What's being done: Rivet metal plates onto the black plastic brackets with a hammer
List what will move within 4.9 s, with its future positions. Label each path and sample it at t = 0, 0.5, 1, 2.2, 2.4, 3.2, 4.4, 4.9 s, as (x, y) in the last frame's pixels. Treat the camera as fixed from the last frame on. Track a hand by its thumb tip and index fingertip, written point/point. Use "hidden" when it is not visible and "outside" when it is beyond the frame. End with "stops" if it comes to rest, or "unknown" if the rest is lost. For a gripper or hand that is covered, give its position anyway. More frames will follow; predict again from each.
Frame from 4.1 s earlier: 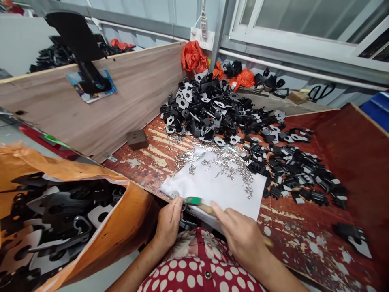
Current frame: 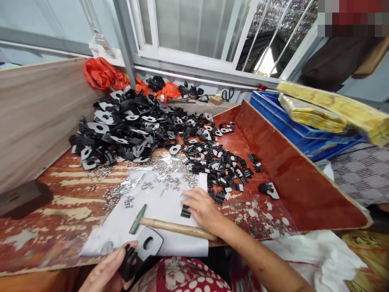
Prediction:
black bracket with holed plate: hidden (148, 273) (156, 253) (132, 239) (138, 239) (124, 250) (108, 250) (111, 258)
small black plastic clip: (186, 211) (189, 204) (158, 254) (133, 246) (141, 253) (114, 264) (101, 269) (105, 288)
right hand: (191, 207)/(184, 206) (192, 211)/(191, 202) (165, 243)/(154, 250) (172, 188)/(170, 190) (151, 256)/(157, 244) (164, 189)/(158, 193) (111, 259)/(107, 269) outside

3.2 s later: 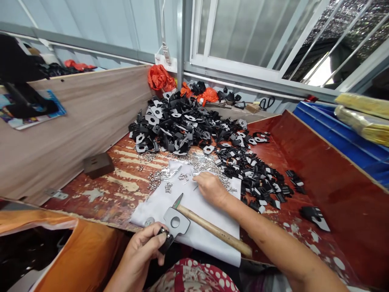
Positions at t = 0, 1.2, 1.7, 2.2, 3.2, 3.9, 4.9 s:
green-headed hammer with wooden handle: (207, 226) (207, 226) (207, 226) (207, 226) (198, 230) (184, 227) (206, 220)
black bracket with holed plate: (172, 228) (161, 223) (162, 231) (151, 267) (159, 249) (158, 249) hidden
small black plastic clip: (165, 238) (156, 237) (154, 257) (151, 275) hidden hidden hidden
left hand: (168, 232)/(165, 245) (157, 223)/(160, 230) (156, 236)/(153, 247) (146, 285)/(149, 259) (155, 226)/(160, 238) (154, 229)/(161, 238) unknown
right hand: (199, 184)/(193, 186) (166, 231)/(160, 240) (146, 270)/(147, 265) (164, 282)/outside (213, 244)/(200, 224) (200, 237)/(188, 220) (204, 153)/(204, 149)

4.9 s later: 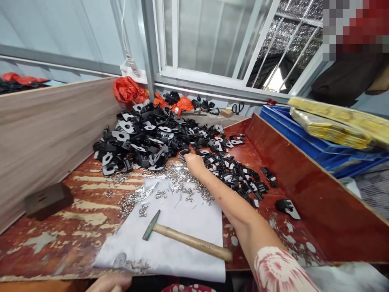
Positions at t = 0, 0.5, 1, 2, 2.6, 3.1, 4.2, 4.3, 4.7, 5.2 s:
black bracket with holed plate: (184, 155) (175, 186) (155, 257) (126, 253) (136, 253) (140, 254) (117, 269) (118, 269) (119, 265) outside
small black plastic clip: hidden hidden (200, 177) (136, 256) (144, 258) (146, 264) (127, 276) (128, 277) hidden hidden
right hand: (182, 164)/(181, 161) (190, 180)/(184, 181) (201, 181)/(196, 180) (171, 193)/(163, 197) (165, 189)/(167, 194) (153, 259)/(152, 262) (148, 262)/(134, 274) (145, 263)/(133, 275) outside (146, 288)/(146, 290)

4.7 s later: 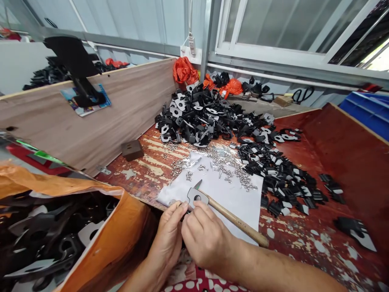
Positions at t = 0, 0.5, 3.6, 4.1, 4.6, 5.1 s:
black bracket with holed plate: (195, 200) (174, 237) hidden hidden hidden hidden
black bracket with holed plate: hidden hidden hidden (219, 202) (213, 208) (200, 203)
small black plastic clip: hidden hidden (233, 143) (233, 194) (211, 212) (198, 210)
left hand: (189, 205)/(184, 210) (167, 235)/(165, 221) unknown
right hand: (188, 224)/(182, 222) (195, 230)/(195, 231) (232, 143)/(231, 141) (226, 192)/(221, 192) (220, 212)/(214, 210) (220, 171)/(218, 173)

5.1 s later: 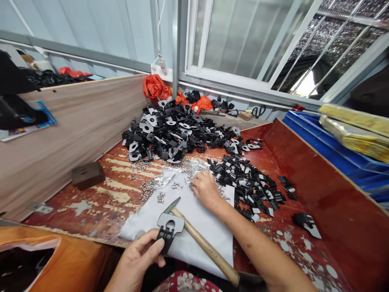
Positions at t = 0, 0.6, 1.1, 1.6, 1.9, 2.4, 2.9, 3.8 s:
black bracket with holed plate: (168, 230) (173, 231) (163, 230) (160, 231) (155, 230) (157, 240) (155, 237) (147, 263)
small black plastic clip: (166, 239) (174, 250) (164, 248) (156, 242) (148, 241) (153, 247) hidden hidden
left hand: (167, 238)/(167, 241) (179, 250)/(176, 260) (166, 251)/(161, 263) (161, 236)/(151, 255) (150, 232)/(152, 240) (153, 233)/(157, 237) (151, 245)/(151, 249) (142, 240)/(147, 255)
right hand: (194, 187)/(192, 189) (187, 247)/(183, 253) (174, 259)/(174, 266) (187, 184)/(189, 190) (188, 188)/(183, 191) (160, 235)/(159, 242) (148, 261)/(149, 272) (207, 255)/(193, 235)

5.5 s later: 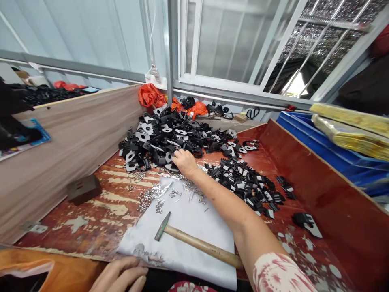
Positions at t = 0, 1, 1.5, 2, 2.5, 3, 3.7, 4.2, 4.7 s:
black bracket with holed plate: (171, 160) (169, 249) (178, 244) (163, 237) (158, 239) (159, 242) (148, 247) (150, 250) (151, 246)
small black plastic clip: hidden (218, 172) (177, 248) (161, 248) (158, 252) (152, 254) (140, 259) stops
right hand: (176, 157)/(173, 159) (218, 174)/(212, 172) (186, 239)/(174, 238) (181, 200)/(177, 201) (176, 235)/(177, 237) (184, 199)/(178, 197) (197, 183)/(195, 186) (191, 191)/(192, 195) (185, 192)/(179, 194)

